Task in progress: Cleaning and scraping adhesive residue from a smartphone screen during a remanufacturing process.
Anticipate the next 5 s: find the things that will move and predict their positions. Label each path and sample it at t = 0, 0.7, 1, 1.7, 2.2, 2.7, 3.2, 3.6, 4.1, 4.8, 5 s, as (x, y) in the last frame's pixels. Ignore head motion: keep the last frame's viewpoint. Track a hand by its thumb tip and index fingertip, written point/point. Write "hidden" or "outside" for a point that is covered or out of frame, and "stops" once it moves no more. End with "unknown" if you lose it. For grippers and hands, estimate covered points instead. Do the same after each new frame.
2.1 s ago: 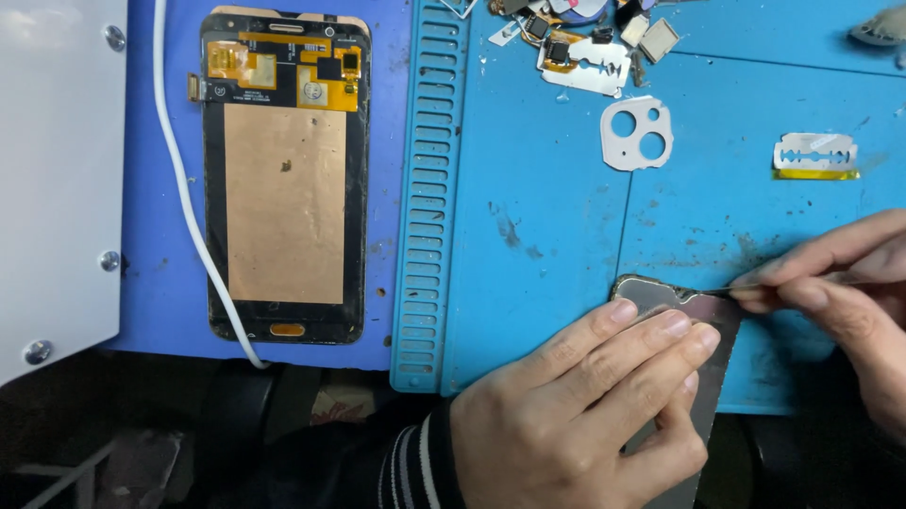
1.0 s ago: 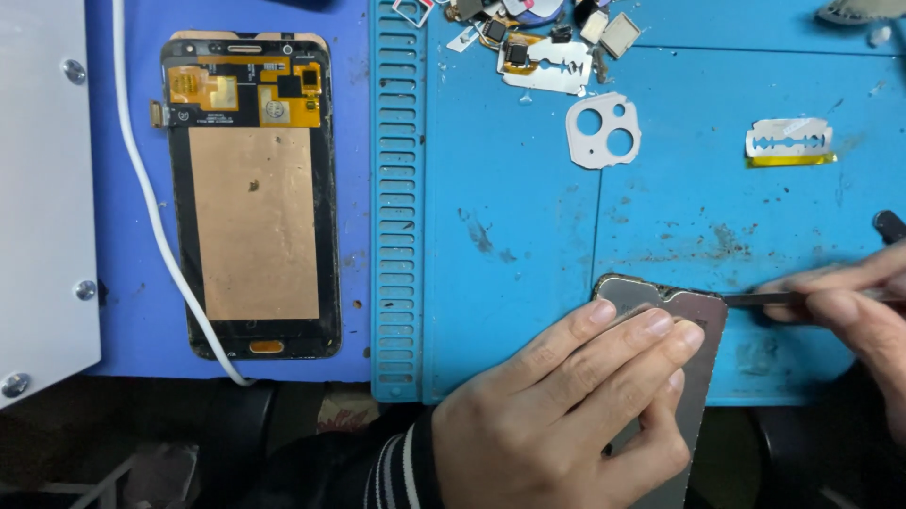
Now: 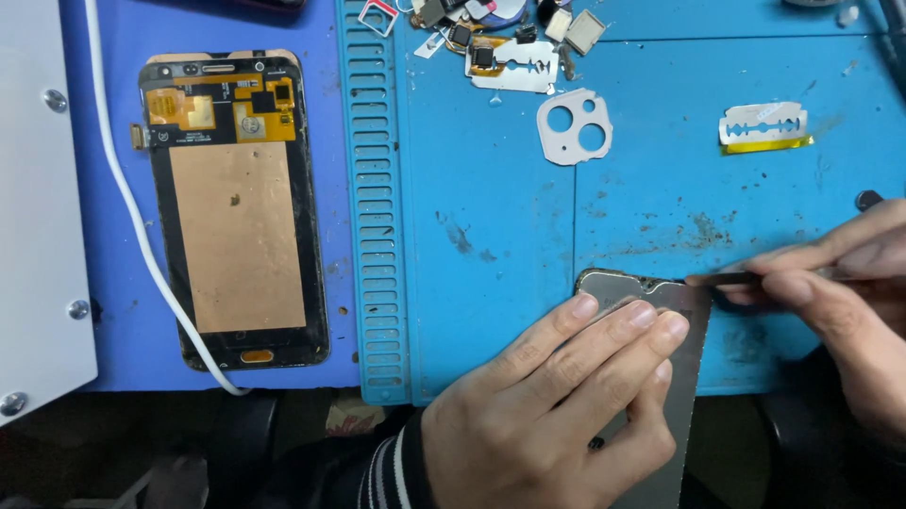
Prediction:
phone screen panel with silver backing: (637, 407) (624, 402) (622, 402) (619, 403) (624, 404) (618, 405) (615, 407) (616, 408) (623, 403) stops
thin metal scraper tool: (828, 273) (801, 291) (794, 284) (799, 290) (800, 284) (793, 289) (787, 283) (793, 289) (795, 288) (797, 284) (789, 284)
right hand: (790, 284)/(756, 271) (752, 295)/(766, 280) (735, 285)/(734, 291) (755, 296)/(745, 286) (733, 280)/(718, 289) (722, 283)/(731, 290) (708, 274)/(734, 272) (742, 292)/(749, 291) (752, 297)/(772, 284) (743, 288)/(744, 283) (727, 281)/(752, 277)

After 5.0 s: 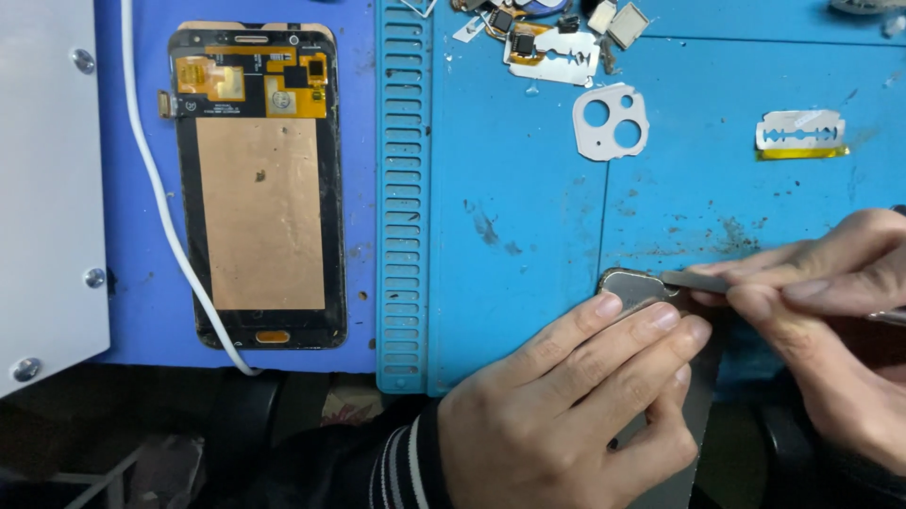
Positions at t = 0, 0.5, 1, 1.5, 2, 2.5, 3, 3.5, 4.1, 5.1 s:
phone screen panel with silver backing: (646, 406) (650, 407) (649, 407) (647, 408) (650, 411) (644, 412) (642, 411) (642, 415) (639, 411) (654, 438)
thin metal scraper tool: (821, 301) (824, 305) (830, 304) (828, 292) (835, 305) (832, 302) (822, 294) (806, 294) (809, 287) (827, 306)
left hand: (670, 380)/(666, 396) (670, 378)/(664, 400) (668, 377)/(666, 395) (668, 376)/(666, 394) (669, 377)/(663, 400) (662, 377)/(656, 400) (664, 379)/(653, 402) (661, 373)/(651, 404) (656, 373)/(650, 402) (672, 388)/(667, 421)
right hand: (755, 295)/(782, 292) (768, 310)/(797, 295) (769, 299)/(791, 291) (765, 284)/(794, 273) (778, 297)/(746, 307) (780, 299)/(768, 286) (767, 283)/(720, 273) (759, 292)/(748, 292) (762, 275)/(740, 283) (764, 303)/(771, 307)

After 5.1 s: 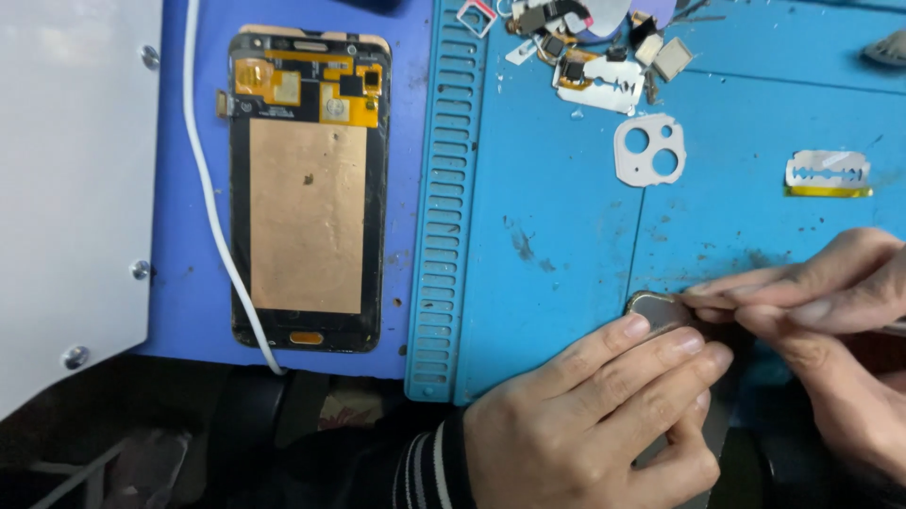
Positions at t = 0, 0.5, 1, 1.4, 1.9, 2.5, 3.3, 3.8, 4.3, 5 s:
phone screen panel with silver backing: (665, 430) (684, 394) (702, 357) (707, 436) (677, 425) (665, 415) (669, 411) (687, 402) (710, 391) (676, 435)
thin metal scraper tool: (828, 317) outside outside outside (850, 308) (841, 306) (901, 343) outside outside (866, 311)
right hand: (769, 312)/(776, 315) (780, 308)/(804, 313) (775, 320)/(822, 323) (780, 308)/(813, 306) (772, 305)/(809, 292) (768, 300)/(771, 297) (765, 352)/(817, 344) (753, 295)/(797, 292) (766, 329)/(814, 335) (770, 315)/(825, 290)

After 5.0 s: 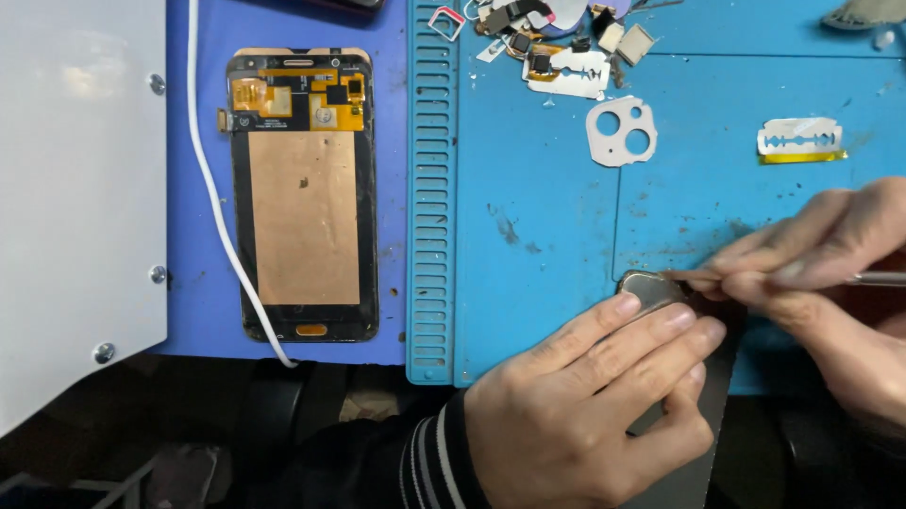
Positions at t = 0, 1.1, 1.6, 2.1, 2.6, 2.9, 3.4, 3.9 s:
phone screen panel with silver backing: (664, 403) (660, 399) (661, 401) (670, 409) (734, 457) (668, 474) (728, 474) (777, 391)
thin metal scraper tool: (835, 279) (808, 282) (790, 277) (807, 283) outside outside outside outside
left hand: (683, 383)/(674, 395) (674, 370)/(671, 389) (676, 375)/(672, 389) (685, 379)/(685, 394) (729, 444)/(766, 414) outside outside (782, 488)/(811, 460)
right hand: (752, 291)/(795, 262) (740, 285)/(750, 277) (703, 291)/(754, 267) (723, 277)/(762, 263) (875, 280)/(855, 273) (899, 285)/(900, 295) outside outside

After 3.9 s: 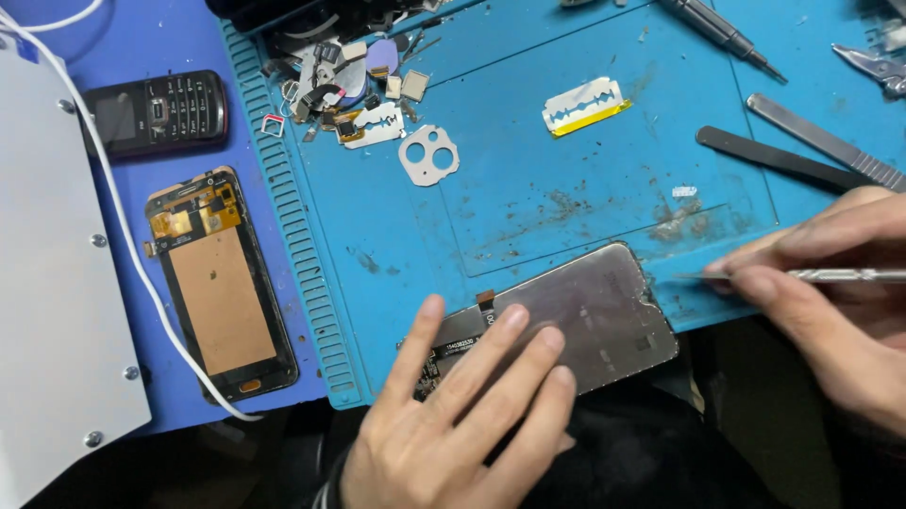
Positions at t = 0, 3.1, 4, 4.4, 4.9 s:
phone screen panel with silver backing: (541, 334) (613, 376) (558, 438) (552, 440) (558, 435)
thin metal scraper tool: (821, 276) hidden (893, 149) stops
white wiping cloth: hidden outside (411, 324) outside outside
left hand: (568, 416)/(566, 384) (552, 359)/(561, 370) (524, 440)/(551, 424) (513, 447)/(542, 431) (511, 444)/(547, 426)
right hand: (759, 274)/(791, 225) outside (530, 271)/(424, 269) (540, 266)/(453, 248) (852, 382)/(834, 366)

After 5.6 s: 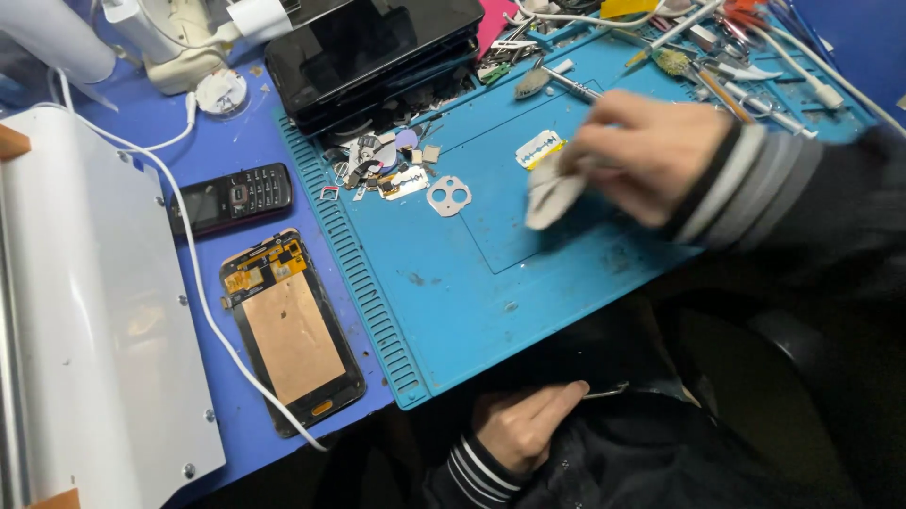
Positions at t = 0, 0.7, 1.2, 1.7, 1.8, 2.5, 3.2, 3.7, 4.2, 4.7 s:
phone screen panel with silver backing: (595, 387) (585, 378) (638, 414) (582, 228) (581, 228) (562, 258) (549, 274) (560, 275) (557, 261) (555, 282)
thin metal scraper tool: (705, 147) (705, 147) (705, 147) (705, 147) (705, 147) (727, 150) (719, 191) (714, 212) (735, 154) (753, 209)
white wiping cloth: (552, 194) (834, 423) (714, 24) (731, 26) (731, 26) (731, 26) hidden hidden hidden hidden
left hand: (551, 417)/(581, 380) (543, 410)/(572, 376) (626, 413)/(636, 406) (622, 253)/(626, 225) (625, 252)/(620, 228) (624, 260)/(635, 232) (607, 270)/(621, 238) (616, 275)/(629, 243) (630, 246)/(632, 215) (635, 260)/(628, 219)
right hand: (614, 187)/(578, 180) (640, 156)/(618, 140) (755, 107)/(740, 102) (720, 188)/(703, 155) (712, 191)/(697, 164) (701, 192)/(696, 163) unknown

